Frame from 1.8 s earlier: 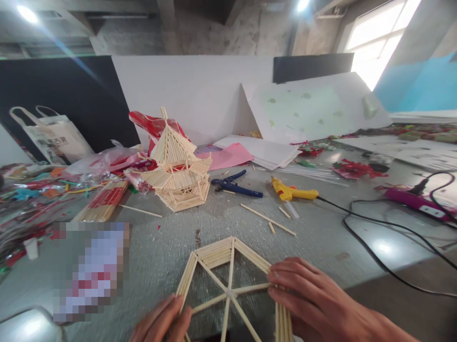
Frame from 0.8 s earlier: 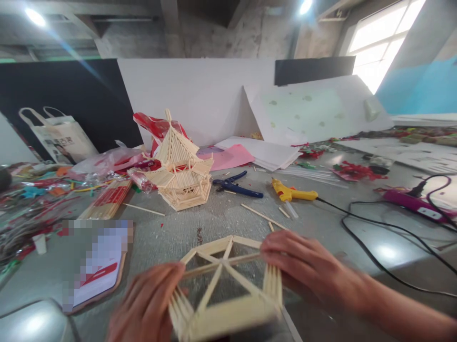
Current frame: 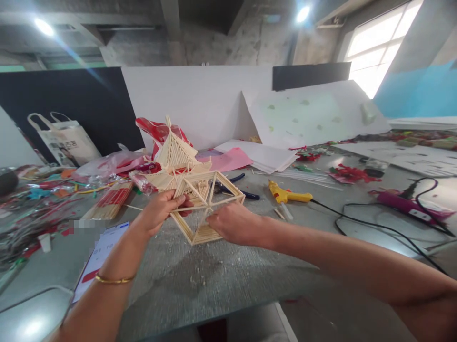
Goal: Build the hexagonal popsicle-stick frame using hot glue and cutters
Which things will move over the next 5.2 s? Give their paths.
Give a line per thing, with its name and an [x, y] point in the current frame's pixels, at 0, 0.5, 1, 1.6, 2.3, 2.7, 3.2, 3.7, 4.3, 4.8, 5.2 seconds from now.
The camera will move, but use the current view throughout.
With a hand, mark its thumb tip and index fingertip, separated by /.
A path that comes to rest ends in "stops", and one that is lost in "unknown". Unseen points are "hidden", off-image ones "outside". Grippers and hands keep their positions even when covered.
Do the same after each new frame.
hexagonal wooden stick frame: [208, 206] [206, 207] [206, 207] [205, 208] [204, 210] [210, 230] [210, 234] stops
blue-handled cutters: [236, 187] [236, 187] [236, 187] [236, 187] [236, 187] [236, 187] [236, 187] [231, 185] [231, 186] [236, 181] [233, 199]
short wooden stick: hidden hidden hidden hidden [233, 245] [246, 232] [222, 217] [209, 195] [206, 205] stops
left hand: [190, 197]/[189, 198] [186, 200]/[186, 201] [185, 200]/[185, 200] [184, 200]/[184, 201] [183, 202]/[185, 203] [193, 217]/[191, 220] [207, 217]/[206, 212] [217, 201]/[212, 198] [211, 205]/[209, 204] stops
right hand: [219, 224]/[220, 227] [216, 223]/[214, 225] [214, 225]/[214, 228] [222, 245]/[227, 247] [228, 238]/[230, 245] [243, 222]/[245, 229] [218, 216]/[225, 217] [233, 191]/[233, 185] [238, 194]/[231, 182] [252, 190]/[246, 185] [249, 211]/[244, 205]

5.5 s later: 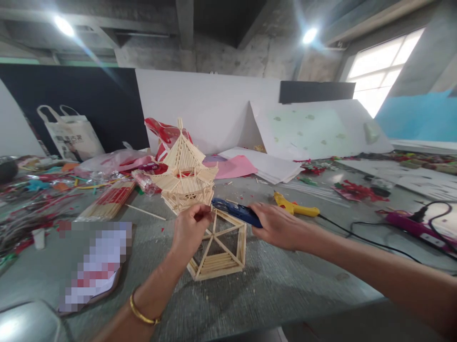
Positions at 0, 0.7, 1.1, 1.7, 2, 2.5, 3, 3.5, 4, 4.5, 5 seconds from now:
blue-handled cutters: [237, 211] [233, 211] [232, 211] [230, 212] [229, 212] [229, 212] [228, 212] [228, 212] [227, 212] stops
right hand: [250, 225]/[250, 218] [248, 225]/[250, 221] [246, 224]/[249, 220] [242, 224]/[249, 222] [242, 225]/[248, 222] [242, 225]/[247, 222] [242, 225]/[247, 222] [241, 225]/[246, 221] [241, 224]/[246, 221] [243, 224]/[246, 221] [233, 222]/[243, 218]

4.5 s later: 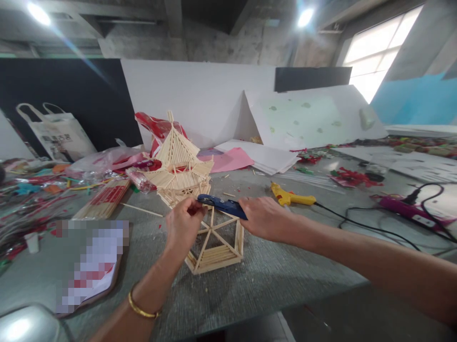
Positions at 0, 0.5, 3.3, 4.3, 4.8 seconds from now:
blue-handled cutters: [223, 205] [220, 205] [245, 185] stops
yellow hot glue gun: [288, 197] [288, 197] hidden [280, 181] [268, 202]
left hand: [205, 207]/[203, 210] [203, 207]/[201, 209] [186, 214]/[185, 218] [184, 216]/[184, 217] [184, 213]/[183, 214]
right hand: [239, 216]/[243, 213] [230, 215]/[240, 211] unknown

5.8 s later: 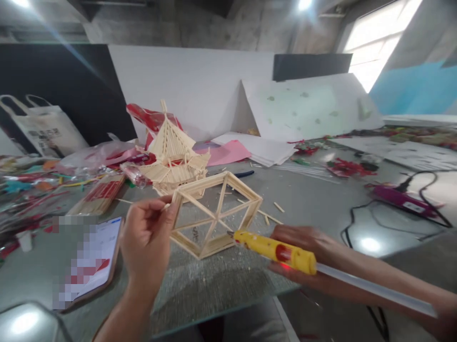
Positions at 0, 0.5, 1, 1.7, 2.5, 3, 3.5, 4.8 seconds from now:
yellow hot glue gun: [276, 251] [258, 259] [253, 258] [252, 259] [256, 258] [261, 259] [267, 260] [281, 189]
right hand: [275, 265]/[282, 263] [260, 277]/[264, 272] [255, 276]/[264, 272] [253, 276]/[265, 273] [259, 278]/[267, 273] [264, 277]/[274, 274] [269, 275]/[279, 273] [292, 192]/[289, 193]

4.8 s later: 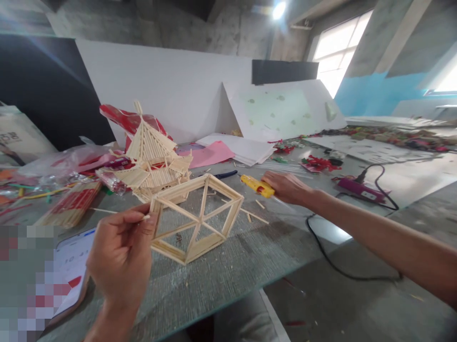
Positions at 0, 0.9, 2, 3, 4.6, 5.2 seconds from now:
yellow hot glue gun: [258, 186] [271, 181] stops
left hand: [156, 215]/[141, 215] [145, 219]/[144, 207] [206, 234]/[210, 236] [200, 241]/[204, 240] [162, 209]/[162, 204] [162, 209]/[166, 212]
right hand: [268, 188]/[266, 189] [219, 193]/[222, 200] [219, 191]/[225, 196] [219, 191]/[225, 197] [216, 190]/[221, 194] [216, 236]/[212, 238]

